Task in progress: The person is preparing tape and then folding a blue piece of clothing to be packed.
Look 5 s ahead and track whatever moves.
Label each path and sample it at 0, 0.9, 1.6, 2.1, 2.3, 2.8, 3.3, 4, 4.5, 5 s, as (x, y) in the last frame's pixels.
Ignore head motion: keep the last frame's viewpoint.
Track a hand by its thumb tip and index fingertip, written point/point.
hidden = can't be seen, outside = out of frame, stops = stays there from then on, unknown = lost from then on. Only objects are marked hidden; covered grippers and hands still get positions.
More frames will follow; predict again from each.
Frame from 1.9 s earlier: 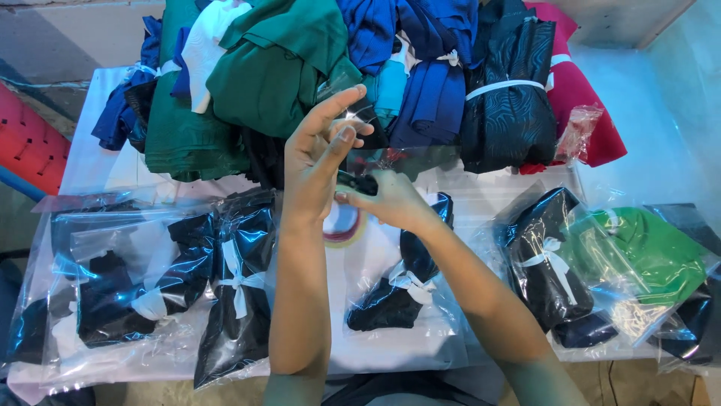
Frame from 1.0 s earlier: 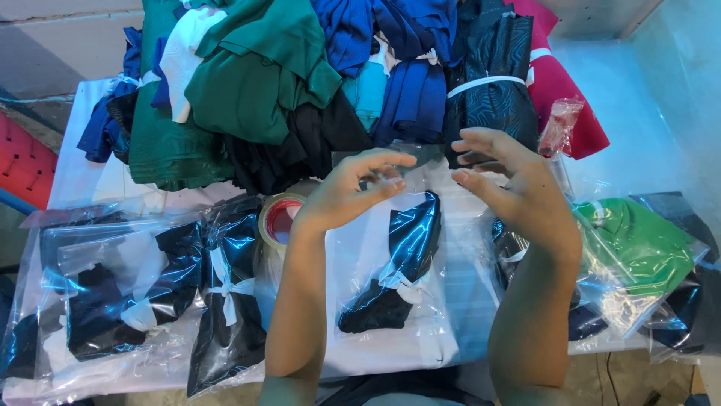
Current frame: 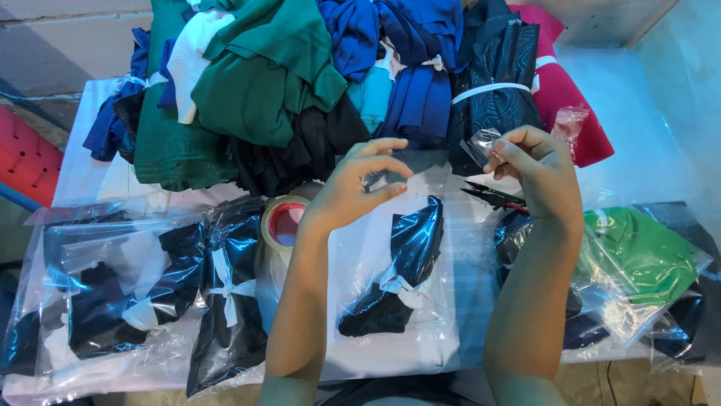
strip of clear tape: (482, 147) (466, 150) (418, 151) (430, 159) (430, 161) (429, 163) (424, 165) (422, 171) (418, 170) (428, 166)
clear bag with white-tied black garment: (395, 280) (398, 281) (410, 267) (410, 268) (407, 267) (409, 268) (409, 268) (413, 271) stops
left hand: (403, 186)/(415, 179) (400, 235)/(404, 210) (435, 214)/(413, 191) (418, 209)/(409, 194) (410, 206)/(403, 193) (406, 208)/(401, 188) (408, 207)/(401, 187) (423, 224)/(420, 201) stops
right hand: (497, 142)/(491, 147) (482, 145)/(465, 150) (430, 147)/(415, 155) (438, 163)/(420, 175) (438, 163)/(422, 178) (436, 168)/(427, 185) (432, 170)/(425, 186) (432, 169)/(424, 189) (430, 170)/(422, 188) (440, 167)/(427, 184)

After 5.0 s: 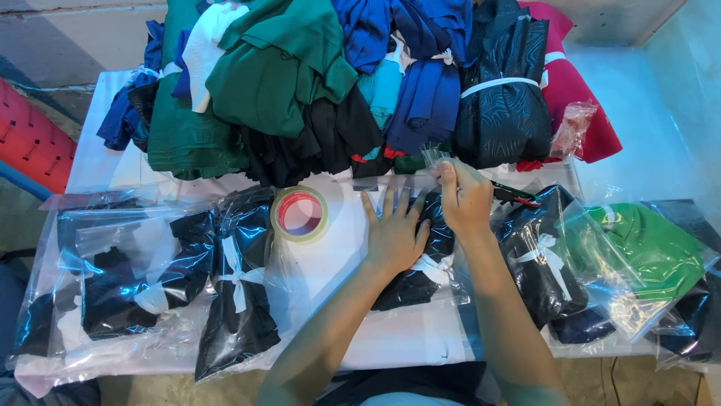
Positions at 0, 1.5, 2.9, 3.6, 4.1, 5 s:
strip of clear tape: (435, 159) (425, 161) (400, 190) (400, 195) (400, 197) hidden
clear bag with white-tied black garment: (419, 264) (414, 257) (406, 253) stops
left hand: (431, 219)/(425, 198) (405, 201)/(402, 179) (384, 189)/(394, 172) (398, 198)/(391, 175) (400, 205)/(390, 175) (392, 196)/(390, 176)
right hand: (447, 160)/(433, 178) (438, 162)/(430, 160) (409, 197)/(408, 192) (405, 214)/(402, 197) (407, 221)/(400, 197) (395, 235)/(395, 193)

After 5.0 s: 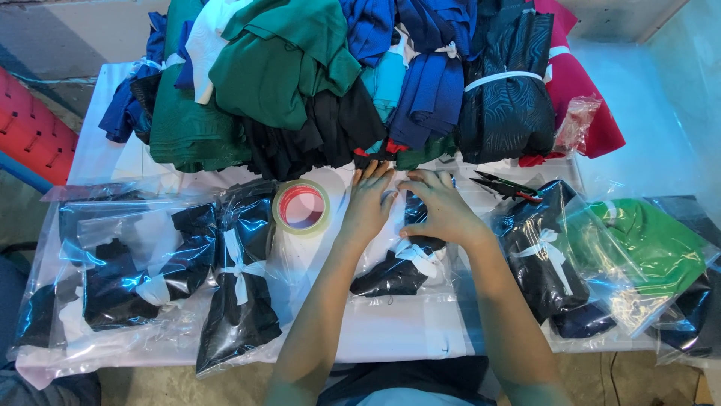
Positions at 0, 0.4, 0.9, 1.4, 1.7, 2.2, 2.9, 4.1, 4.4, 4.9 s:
clear bag with white-tied black garment: (409, 250) (408, 250) (407, 250) (407, 250) (408, 251) (407, 251) (407, 250) (412, 244) (417, 234) (414, 244)
left hand: (395, 191)/(394, 171) (393, 190)/(394, 170) (392, 188)/(394, 171) (394, 190)/(392, 170) (395, 190)/(392, 171) (400, 211)/(403, 176) (402, 195)/(400, 172) (453, 271)/(448, 209) (432, 255)/(458, 225) (439, 265)/(443, 240)
right hand: (399, 230)/(398, 188) (399, 213)/(403, 184) (394, 220)/(401, 182) (424, 189)/(418, 180) (412, 199)/(413, 184) (406, 200)/(413, 182) (407, 201)/(405, 182) (465, 159)/(454, 155) (506, 160)/(494, 151) (519, 163)/(508, 155)

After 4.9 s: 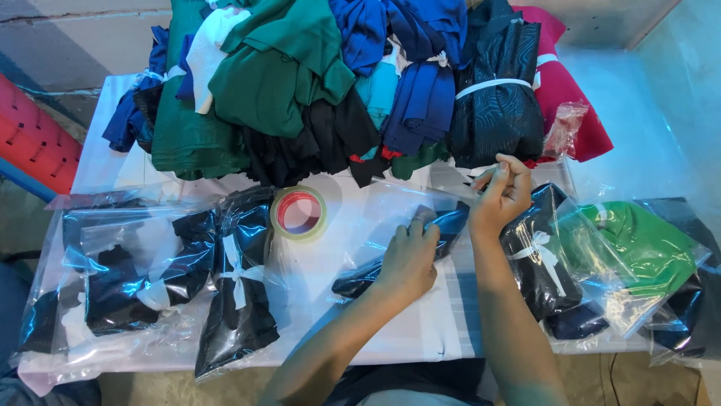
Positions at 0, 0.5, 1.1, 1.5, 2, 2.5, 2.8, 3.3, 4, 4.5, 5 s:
clear bag with white-tied black garment: (408, 246) (406, 182) (409, 176) (416, 166) (420, 166) (365, 180) (356, 220) (392, 185) (389, 185) (392, 191) (397, 188)
left hand: (432, 266)/(436, 242) (372, 183)/(374, 164) (391, 216)/(379, 196) (366, 182)/(357, 212) (362, 181)/(366, 191) (367, 183)/(349, 158) (350, 186)/(352, 169) (335, 183)/(367, 173) (337, 164)/(346, 172) (342, 165)/(365, 165) (401, 225)/(391, 177)
right hand: (507, 165)/(496, 157) (449, 171)/(444, 142) (444, 168)/(461, 167) (469, 164)/(483, 164) (467, 161)/(485, 165) (375, 233)/(381, 236) (424, 186)/(423, 179) (433, 163)/(437, 182) (442, 163)/(437, 177) (423, 179)/(421, 184) (432, 174)/(432, 170)

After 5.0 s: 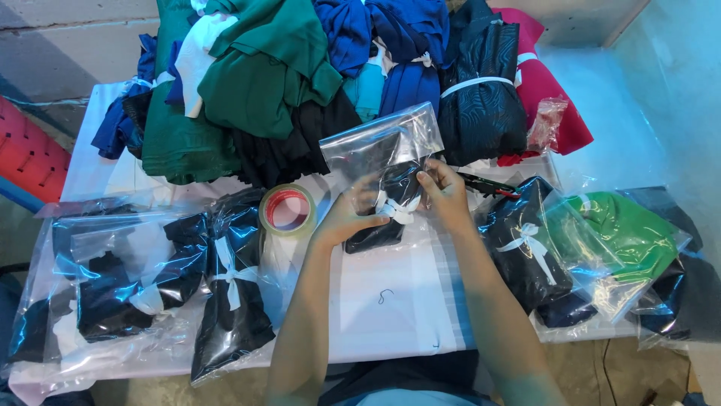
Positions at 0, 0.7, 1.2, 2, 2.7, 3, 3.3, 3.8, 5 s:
clear bag with white-tied black garment: (388, 186) (397, 186) (390, 189) (385, 202) (252, 218) (193, 277) stops
navy blue garment bundle with white tie: (410, 83) (410, 83) (410, 83) (410, 83) (410, 83) (410, 83) (410, 83) (410, 83) (407, 99)
left hand: (392, 222)/(381, 175) (335, 170)/(380, 169) (349, 173)/(377, 172) (364, 183)/(390, 183) (380, 175)/(405, 175) (380, 175)/(405, 176) (384, 176)/(406, 177) (383, 177)/(394, 176) (367, 165)/(376, 162)
right hand: (421, 172)/(422, 168) (420, 174)/(420, 167) (415, 181)/(410, 169) (412, 190)/(409, 176) (274, 215)/(288, 208) (214, 273)/(241, 230) (269, 266)/(258, 246) (408, 167)/(405, 170) (428, 111)/(431, 91)

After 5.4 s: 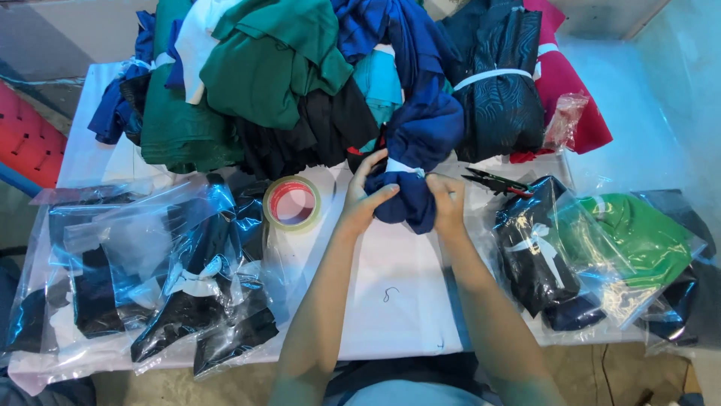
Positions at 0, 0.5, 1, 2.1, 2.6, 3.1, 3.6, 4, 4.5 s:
navy blue garment bundle with white tie: (415, 164) (415, 194) (416, 192) (397, 185) (399, 184) (399, 190) stops
left hand: (396, 183)/(384, 149) (387, 183)/(392, 169) (401, 164)/(395, 163) (384, 177)/(382, 154) (402, 179)/(388, 165) (378, 166)/(387, 173) (373, 173)/(384, 160) (390, 181)/(401, 169) (399, 175)/(380, 161)
right hand: (429, 176)/(437, 201) (438, 161)/(426, 154) (443, 160)/(423, 162) (422, 179)/(421, 166) (425, 173)/(426, 165) (423, 172)/(421, 169) (407, 186)/(398, 178) (440, 171)/(429, 171) (450, 164)/(444, 164)

